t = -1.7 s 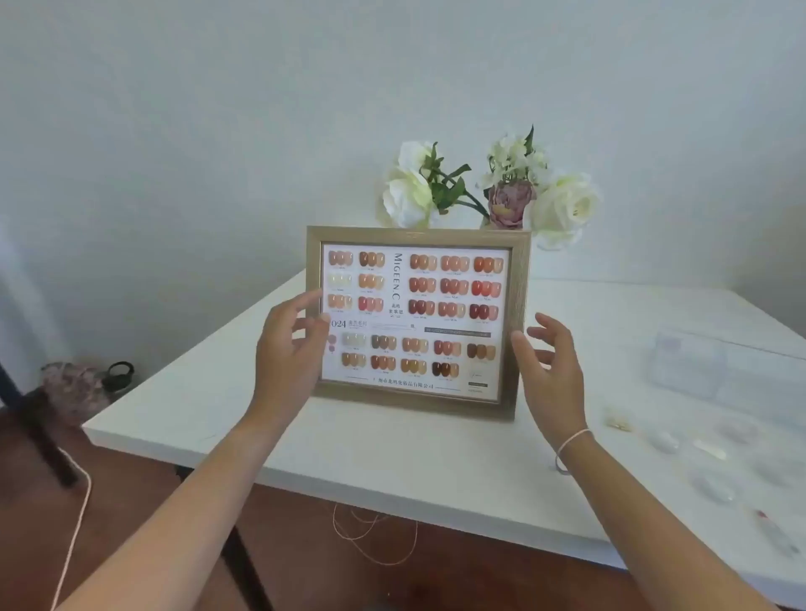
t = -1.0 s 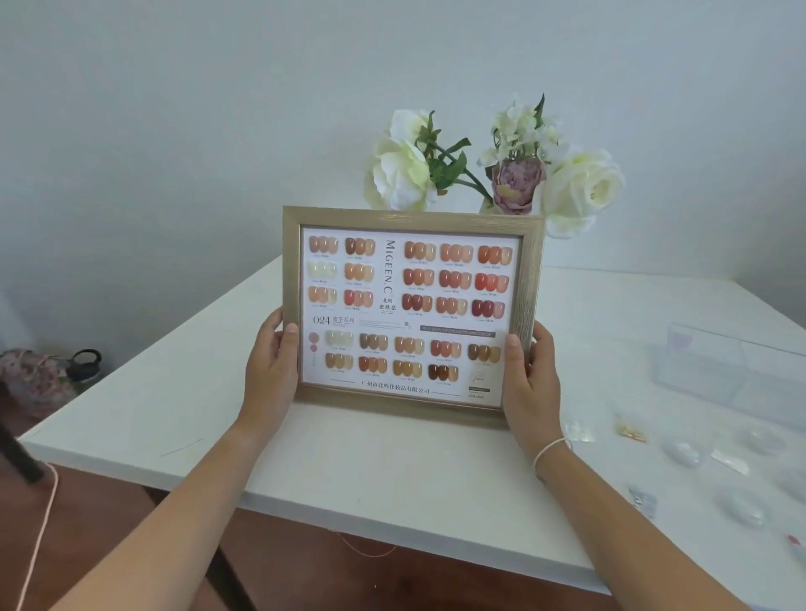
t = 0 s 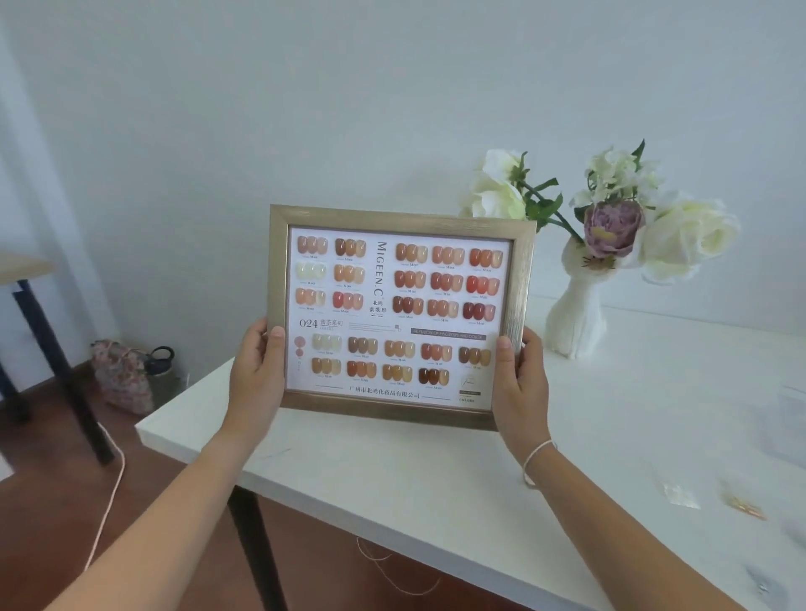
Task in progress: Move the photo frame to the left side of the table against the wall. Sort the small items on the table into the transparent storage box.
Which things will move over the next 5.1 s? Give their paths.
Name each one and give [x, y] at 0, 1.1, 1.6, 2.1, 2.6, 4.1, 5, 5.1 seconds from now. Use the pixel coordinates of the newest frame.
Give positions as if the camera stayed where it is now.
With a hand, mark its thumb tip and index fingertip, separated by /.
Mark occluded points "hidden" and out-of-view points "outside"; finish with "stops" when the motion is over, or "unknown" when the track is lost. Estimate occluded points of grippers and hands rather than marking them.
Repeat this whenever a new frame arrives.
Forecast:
gold photo frame with nail color chart: [398, 315] [385, 264] [405, 261] [409, 263] [409, 263] [399, 269] stops
left hand: [277, 328]/[292, 317] [307, 275]/[313, 272] [330, 271]/[334, 268] [335, 273]/[341, 269] [335, 274]/[342, 271] [333, 318]/[332, 306] [585, 422]/[592, 405] [625, 439]/[633, 424]
right hand: [502, 339]/[500, 329] [448, 273]/[449, 269] [465, 272]/[464, 269] [470, 277]/[471, 271] [471, 277]/[471, 273] [507, 328]/[515, 317] [685, 434]/[668, 420] [724, 453]/[702, 435]

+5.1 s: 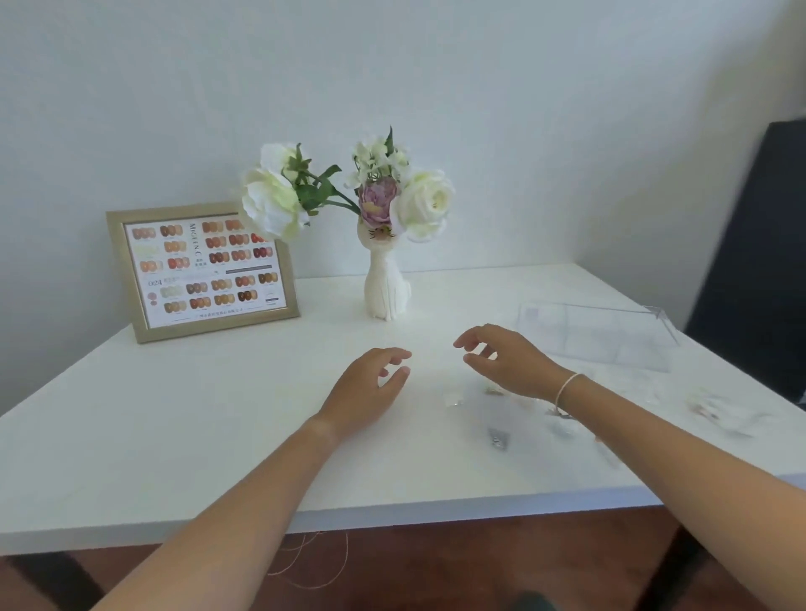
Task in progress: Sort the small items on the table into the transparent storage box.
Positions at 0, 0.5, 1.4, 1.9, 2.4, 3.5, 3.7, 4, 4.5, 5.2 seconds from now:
small packet of gold charms: [494, 391] [494, 391] [528, 343] [553, 305] [548, 346] stops
small white-backed packet of charms: [451, 399] [451, 399] [489, 349] [510, 322] [539, 298] [535, 335] stops
small packet of silver charms: [499, 438] [499, 438] [499, 438] [499, 438] [499, 438] [499, 438] [499, 438] [499, 438] [494, 437] [500, 351]
small white-backed packet of rhinestones: hidden hidden [559, 394] [559, 394] [559, 394] [559, 394] [559, 394] [559, 394] [557, 389] [579, 284]
left hand: [405, 368]/[412, 355] [459, 388]/[456, 373] [463, 355]/[468, 343] [496, 316]/[503, 314] [522, 278]/[536, 282] [517, 303]/[531, 299] [501, 323]/[518, 320] [498, 413]/[508, 401] [484, 438]/[491, 428] [492, 333]/[508, 336]
right hand: [465, 355]/[453, 348] [487, 381]/[481, 359] [528, 326]/[524, 325] [570, 291]/[557, 290] [561, 300]/[547, 302] [555, 377]/[539, 366] [549, 388]/[534, 369] [548, 390]/[534, 367] [549, 390]/[546, 382] [584, 287]/[552, 288]

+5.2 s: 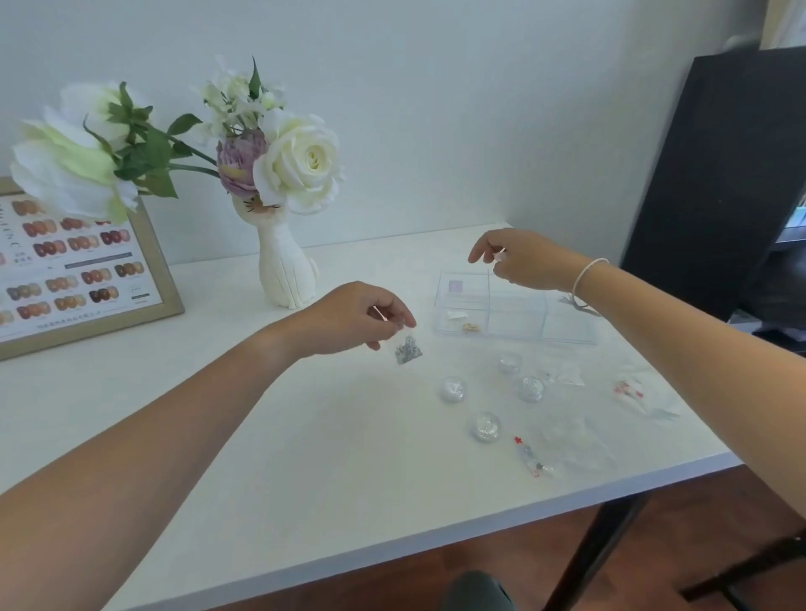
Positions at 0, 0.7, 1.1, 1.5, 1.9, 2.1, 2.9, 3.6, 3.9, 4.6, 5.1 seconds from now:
small packet of silver charms: [407, 349] [449, 279] [452, 312] stops
small white-backed packet of rhinestones: [499, 256] [481, 265] [481, 264] [460, 293] [468, 325] stops
small round clear glitter jar: [453, 389] [453, 389] [453, 389] [453, 389] [453, 389] [453, 389] [457, 379] [505, 284] [503, 293] [498, 296] [499, 301]
small round clear glitter jar: [509, 363] [509, 363] [509, 363] [509, 363] [509, 363] [509, 363] [516, 351] [562, 279] [560, 281] [552, 283] [521, 283]
left hand: [398, 325]/[416, 329] [443, 257]/[453, 255] [447, 276]/[457, 273] [437, 293]/[452, 288] [452, 362]/[468, 356] [462, 390]/[474, 374] [462, 385]/[474, 374] [512, 288]/[510, 287] [506, 294]/[507, 293] [505, 285]/[508, 281] [465, 282]/[465, 272]
right hand: [504, 259]/[470, 262] [486, 259]/[477, 265] [493, 257]/[486, 248] [469, 277]/[458, 276] [487, 276]/[476, 272] [506, 314]/[501, 315] [511, 358]/[506, 347] [556, 275]/[555, 270] [556, 279]/[556, 275] [546, 283]/[545, 277] [516, 283]/[519, 278]

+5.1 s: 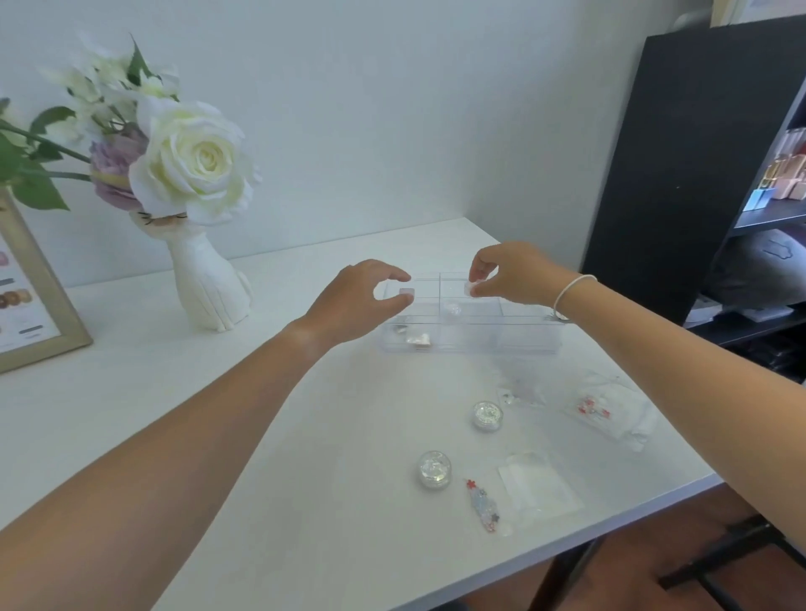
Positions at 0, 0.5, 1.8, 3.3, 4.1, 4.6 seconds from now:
small round clear glitter jar: [474, 289] [475, 307] stops
small round clear glitter jar: [435, 470] [435, 470] [435, 469] [453, 297] [456, 314] [460, 328]
small round clear glitter jar: [486, 416] [486, 416] [485, 413] hidden [482, 330] [482, 330]
left hand: [410, 293]/[411, 280] [397, 310]/[397, 289] [441, 479]/[450, 456] [463, 297]/[464, 290] [461, 315]/[464, 314] [464, 323]/[466, 320]
right hand: [468, 289]/[472, 283] [470, 306]/[474, 301] [471, 426]/[463, 403] [472, 327]/[483, 319] [534, 296]/[533, 275] [535, 294]/[533, 279]

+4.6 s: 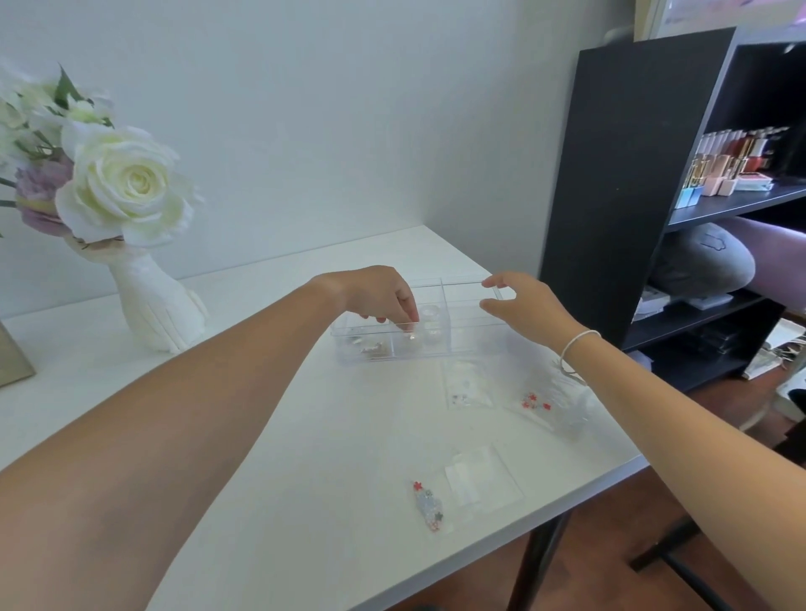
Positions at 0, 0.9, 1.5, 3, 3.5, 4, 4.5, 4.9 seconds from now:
small clear bag of pale charms: [467, 385] [467, 385] [460, 392] [482, 332] [482, 332] [482, 332] hidden hidden
clear bag with red and blue star charms: [462, 490] [462, 490] [462, 490] [450, 480] [435, 426] [433, 310] [459, 279] [468, 285]
left hand: [415, 329]/[416, 326] [349, 321]/[344, 302] [349, 321]/[343, 303] [438, 483]/[434, 456] [416, 414]/[422, 408] [417, 319]/[421, 301] [445, 281]/[442, 281] [454, 291]/[453, 274]
right hand: [482, 296]/[481, 282] [470, 367]/[473, 349] [450, 405]/[453, 371] [460, 323]/[463, 297] [488, 288]/[464, 293] [527, 306]/[531, 309] [556, 410]/[568, 379] [557, 392]/[567, 379]

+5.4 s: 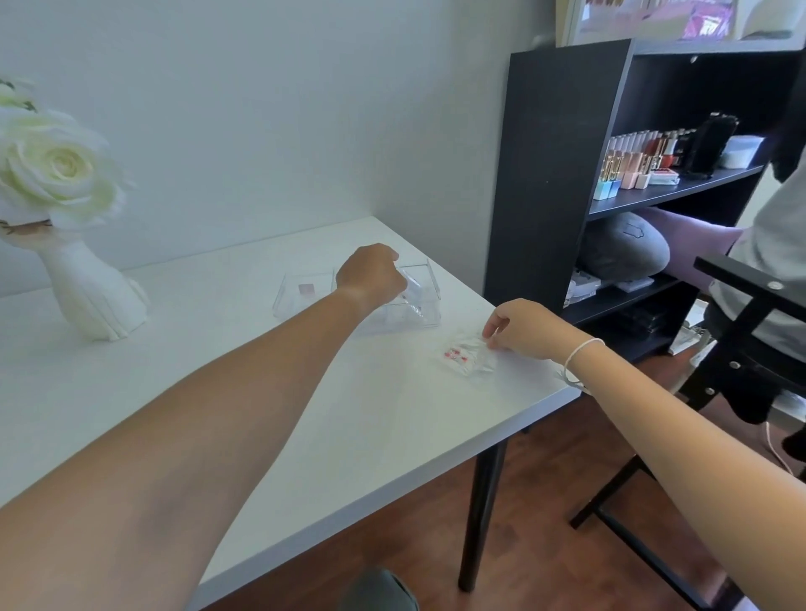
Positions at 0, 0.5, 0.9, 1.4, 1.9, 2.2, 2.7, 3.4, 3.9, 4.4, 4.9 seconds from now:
transparent storage box: [358, 300] [358, 300] [358, 300] [358, 300] [358, 300] [358, 300] [358, 300] [357, 301] [347, 290] [318, 264] [306, 242]
small white-backed packet of rhinestones: [314, 328] [314, 328] [314, 328] [314, 328] [314, 328] [314, 328] [314, 328] [318, 328] [308, 320] [288, 290] [280, 264]
small round clear glitter jar: [346, 299] [346, 299] [346, 299] [346, 299] [346, 299] [346, 299] [346, 299] [346, 298] [334, 287] [308, 263] [295, 241]
small round clear glitter jar: [370, 296] [370, 296] [370, 296] [370, 296] [370, 296] [370, 296] [370, 296] [370, 295] [358, 284] [328, 259] [311, 237]
small round clear glitter jar: [352, 319] [352, 319] [352, 319] [352, 319] [352, 319] [352, 319] [352, 319] [352, 319] [342, 309] [316, 279] [305, 254]
small round clear glitter jar: [375, 314] [375, 314] [375, 314] [375, 314] [375, 314] [375, 314] [375, 314] [375, 313] [363, 302] [334, 274] [320, 250]
clear bag with red and blue star charms: [405, 297] [413, 314] [413, 314] [413, 314] [413, 314] [413, 314] [413, 314] [414, 310] [402, 295] [367, 263] [345, 238]
clear bag with red charms: [467, 354] [472, 296] [418, 250] [403, 276] [403, 279] [409, 278] [404, 300] [399, 304] [387, 288] [353, 257] [334, 234]
left hand: [391, 276]/[393, 250] [352, 260]/[357, 256] [306, 291]/[297, 271] [298, 299]/[282, 279] [296, 301]/[282, 281] [296, 303]/[282, 283] [295, 303]/[281, 284] [313, 309]/[279, 281] [304, 302]/[267, 275] [284, 274]/[255, 258] [276, 247]/[252, 235]
right hand: [488, 342]/[482, 340] [492, 268]/[484, 271] [449, 220]/[432, 223] [425, 245]/[410, 254] [421, 246]/[408, 253] [424, 234]/[416, 238] [410, 257]/[404, 259] [393, 317]/[429, 269] [382, 307]/[397, 266] [355, 274]/[368, 237] [338, 246]/[353, 215]

